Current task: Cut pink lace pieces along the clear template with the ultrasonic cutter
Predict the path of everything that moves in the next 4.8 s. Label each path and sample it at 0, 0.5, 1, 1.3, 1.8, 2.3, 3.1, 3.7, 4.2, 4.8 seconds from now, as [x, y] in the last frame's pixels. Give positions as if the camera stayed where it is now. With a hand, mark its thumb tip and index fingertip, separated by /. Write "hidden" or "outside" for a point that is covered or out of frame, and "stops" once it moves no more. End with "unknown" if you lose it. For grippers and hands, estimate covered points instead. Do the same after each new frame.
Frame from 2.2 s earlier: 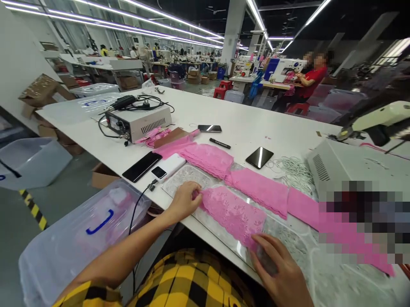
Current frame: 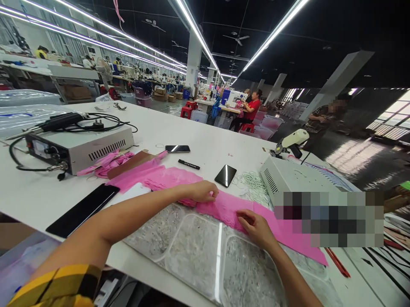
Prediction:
sheer pink lace piece: [231, 207] [227, 208] [205, 245] stops
sheer pink lace piece: hidden hidden [226, 205] [226, 205] [224, 204] [224, 202] [223, 202] [245, 203] [302, 265] [305, 282]
left hand: [216, 202]/[215, 200] [198, 210]/[203, 213] [185, 214]/[188, 220] [207, 205]/[207, 203] [202, 199]/[201, 203] [199, 201]/[199, 204] [204, 199]/[203, 203] [248, 210]/[234, 208] [259, 261]/[255, 259] [252, 275]/[252, 276]
right hand: [238, 217]/[234, 214] [241, 230]/[232, 225] [220, 225]/[217, 226] [216, 213]/[215, 213] [218, 211]/[216, 213] [218, 210]/[217, 213] [207, 205]/[209, 204] [253, 186]/[252, 190] [337, 289]/[336, 296] outside

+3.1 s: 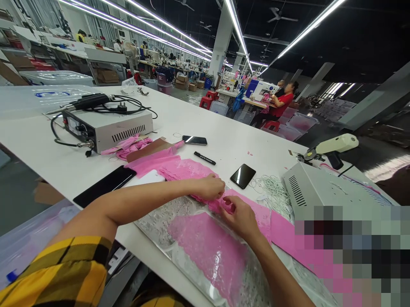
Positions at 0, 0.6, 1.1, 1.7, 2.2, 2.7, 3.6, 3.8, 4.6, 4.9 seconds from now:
sheer pink lace piece: [240, 205] [267, 211] [334, 300] outside outside stops
plain pink fabric piece: [304, 247] [304, 247] [304, 247] [304, 247] [310, 247] [303, 243] outside outside outside outside
left hand: [217, 196]/[215, 200] [266, 218]/[248, 212] [271, 274]/[267, 271] [262, 287]/[262, 289] [283, 238]/[281, 229] [295, 238]/[293, 229] [278, 300]/[274, 301] [278, 300]/[274, 301] outside/[277, 301] outside/[273, 301]
right hand: [220, 204]/[222, 203] [280, 194]/[276, 198] outside outside [353, 296]/[347, 299] [313, 264]/[311, 254] outside outside outside outside

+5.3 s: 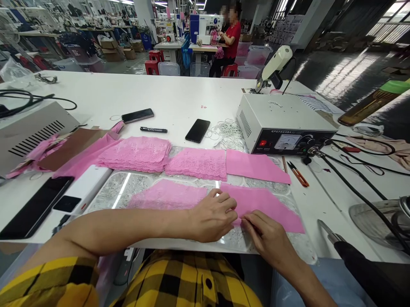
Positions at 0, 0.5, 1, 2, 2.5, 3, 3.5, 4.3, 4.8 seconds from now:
plain pink fabric piece: [259, 207] [260, 206] [259, 206] [258, 206] [257, 206] [257, 206] [249, 204] [170, 206] [176, 209]
plain pink fabric piece: [261, 209] [261, 208] [260, 208] [259, 208] [258, 208] [258, 208] [251, 207] [257, 209] [257, 209]
left hand: [231, 225]/[226, 220] [233, 225]/[227, 217] [227, 212]/[223, 217] [226, 213]/[222, 218] [230, 216]/[225, 217] [229, 213]/[227, 218] [226, 217]/[226, 224] [171, 198]/[171, 202] [158, 203]/[173, 193]
right hand: [245, 219]/[242, 224] [245, 217]/[242, 224] [244, 217]/[243, 225] [238, 219]/[235, 223] [236, 218]/[235, 225] [236, 218]/[233, 221] [274, 218]/[267, 208] [175, 209]/[161, 205] [200, 211]/[203, 212]

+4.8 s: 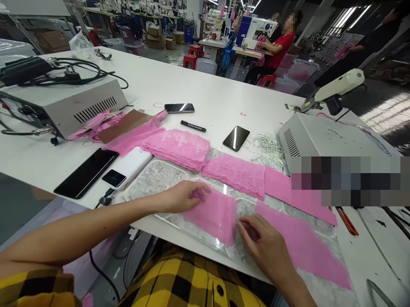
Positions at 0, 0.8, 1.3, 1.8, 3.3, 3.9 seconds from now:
plain pink fabric piece: [210, 211] [204, 205] stops
left hand: [196, 201]/[209, 194] [187, 201]/[203, 200] [293, 249]/[308, 248] [291, 250]/[318, 253] [306, 250]/[325, 256] [305, 249]/[324, 257]
right hand: [239, 223]/[239, 224] [247, 227]/[240, 226] unknown

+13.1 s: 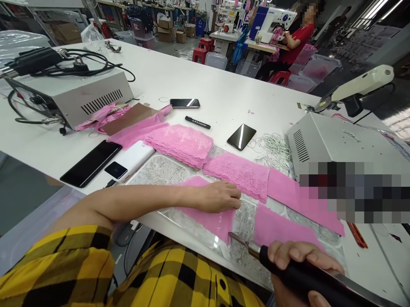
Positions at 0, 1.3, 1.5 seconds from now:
black ultrasonic cutter handpiece: [304, 279] [317, 279] [319, 284]
left hand: [235, 206]/[232, 208] [233, 211]/[231, 214] [220, 231]/[228, 232]
right hand: [321, 286]/[313, 263] [338, 288]/[335, 266] [345, 296]/[338, 271]

